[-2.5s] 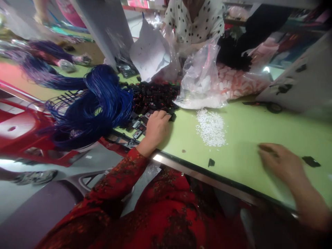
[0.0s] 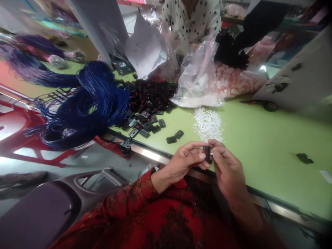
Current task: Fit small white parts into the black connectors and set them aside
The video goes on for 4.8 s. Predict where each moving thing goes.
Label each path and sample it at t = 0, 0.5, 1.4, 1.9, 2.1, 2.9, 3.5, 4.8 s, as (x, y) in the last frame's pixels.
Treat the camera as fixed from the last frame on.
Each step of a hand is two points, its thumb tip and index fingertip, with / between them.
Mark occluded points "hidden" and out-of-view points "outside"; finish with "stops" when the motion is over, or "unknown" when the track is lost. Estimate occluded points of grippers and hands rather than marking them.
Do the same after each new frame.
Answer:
black connector: (207, 154) (207, 155) (201, 150) (202, 151) (204, 154) (206, 155) (207, 155) (209, 155)
small white part: hidden hidden hidden (207, 147) (210, 153) (207, 154) (210, 156) (211, 157)
left hand: (208, 156)/(209, 146) (208, 157)/(209, 147) (202, 152)/(201, 144) (202, 154)/(202, 146) (205, 157)/(206, 148) (207, 157)/(207, 148) (207, 158)/(208, 148) (210, 160)/(211, 148)
right hand: (214, 151)/(211, 157) (212, 154)/(210, 156) (221, 148)/(220, 148) (209, 147)/(209, 151) (213, 148)/(211, 153) (210, 151)/(208, 153) (213, 153)/(212, 156) (213, 157)/(213, 162)

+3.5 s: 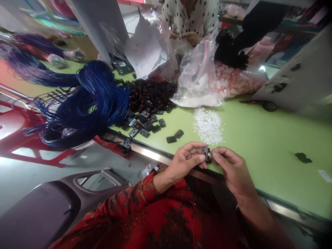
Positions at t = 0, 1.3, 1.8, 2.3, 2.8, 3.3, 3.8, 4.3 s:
black connector: (206, 154) (209, 154) (215, 157) (253, 158) (296, 158) stops
black connector: (179, 133) (179, 133) (179, 133) (179, 132) (195, 145) (202, 150) (205, 154) (205, 153)
small white part: hidden hidden hidden hidden (202, 142) (207, 151) (208, 155) (208, 155)
left hand: (206, 157)/(207, 147) (209, 159)/(210, 147) (208, 163)/(212, 145) (181, 134)/(179, 132) (198, 150)/(201, 142) (204, 155)/(203, 144) (203, 155)/(203, 146) (204, 155)/(206, 143)
right hand: (212, 153)/(211, 156) (212, 156)/(212, 161) (220, 155)/(221, 154) unknown

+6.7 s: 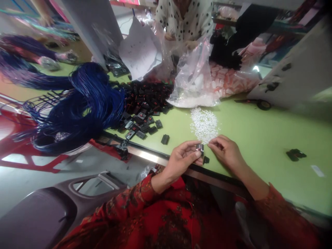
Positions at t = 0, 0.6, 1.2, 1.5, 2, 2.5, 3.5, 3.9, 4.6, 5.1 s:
black connector: (200, 149) (196, 147) (182, 139) (188, 144) (194, 150) (196, 153) (202, 157) (202, 157) (256, 156) (286, 156)
black connector: (165, 139) (165, 139) (165, 139) (165, 139) (165, 139) (165, 139) (165, 139) (165, 139) (164, 139) (184, 140)
left hand: (202, 153)/(201, 143) (198, 149)/(197, 140) (187, 143)/(187, 135) (193, 148)/(193, 139) (199, 154)/(198, 144) (200, 158)/(201, 146) (206, 163)/(205, 151) (206, 162)/(205, 151) (171, 141)/(168, 128) (183, 142)/(185, 135)
right hand: (209, 144)/(210, 147) (215, 144)/(212, 146) (196, 152)/(195, 156) (201, 149)/(203, 150) (205, 150)/(208, 144) (205, 152)/(207, 147) (206, 158)/(209, 156) (207, 157)/(208, 156) unknown

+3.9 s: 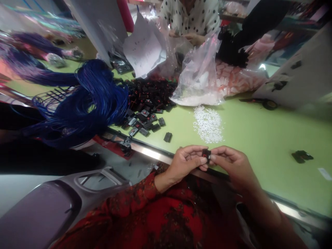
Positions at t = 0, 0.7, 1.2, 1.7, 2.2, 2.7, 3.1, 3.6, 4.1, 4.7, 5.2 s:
black connector: (206, 155) (262, 156) (293, 157) stops
black connector: (168, 137) (167, 137) (186, 138) (201, 146) (200, 147) (205, 155) (205, 153) (206, 153) (206, 153) (206, 153) (207, 155)
small white part: hidden hidden hidden (216, 143) (217, 145) (212, 152) (212, 154) (212, 156) (210, 155) (210, 156) hidden
left hand: (209, 161)/(208, 149) (174, 139)/(171, 126) (186, 140)/(188, 134) (203, 150)/(201, 146) (204, 153)/(200, 146) (207, 159)/(206, 152) (205, 155)/(202, 145) (204, 154)/(206, 143) (205, 155)/(206, 145) (206, 158)/(208, 147) (209, 161)/(210, 149)

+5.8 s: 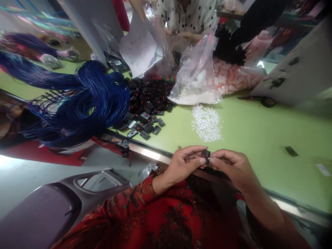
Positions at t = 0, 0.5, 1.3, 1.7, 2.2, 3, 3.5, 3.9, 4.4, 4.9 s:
black connector: (206, 156) (202, 149) (202, 148) (203, 149) (206, 153) (207, 155) (206, 156) (206, 156) (215, 156) (290, 151)
small white part: hidden hidden (219, 153) (217, 152) (210, 151) (209, 156) (210, 157) (209, 157) hidden hidden
left hand: (206, 162)/(207, 150) (204, 154)/(202, 145) (204, 152)/(202, 144) (206, 153)/(204, 145) (208, 156)/(206, 147) (208, 161)/(207, 150) (208, 162)/(207, 150) (208, 161)/(207, 149) (212, 166)/(213, 147) (159, 126)/(146, 109)
right hand: (209, 159)/(209, 160) (211, 148)/(210, 147) (222, 153)/(221, 154) (218, 150)/(216, 152) (211, 150)/(212, 153) (212, 154)/(211, 156) (210, 157)/(212, 161) (210, 156)/(211, 161) (216, 154)/(216, 153) (274, 148)/(280, 141)

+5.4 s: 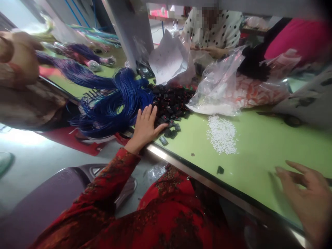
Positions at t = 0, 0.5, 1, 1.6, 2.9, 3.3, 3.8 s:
black connector: hidden hidden hidden (189, 137) (210, 154) (214, 158) (218, 160)
left hand: (167, 124)/(157, 108) (182, 122)/(175, 106) (181, 135)/(176, 113) (191, 141)/(192, 138) (212, 154)/(211, 148) (215, 156)/(215, 152) (220, 164)/(217, 158)
right hand: (279, 170)/(287, 162) (241, 164)/(242, 155) (231, 164)/(231, 157) (228, 167)/(226, 161) (239, 168)/(237, 171) (233, 173)/(233, 178) (234, 168)/(234, 172)

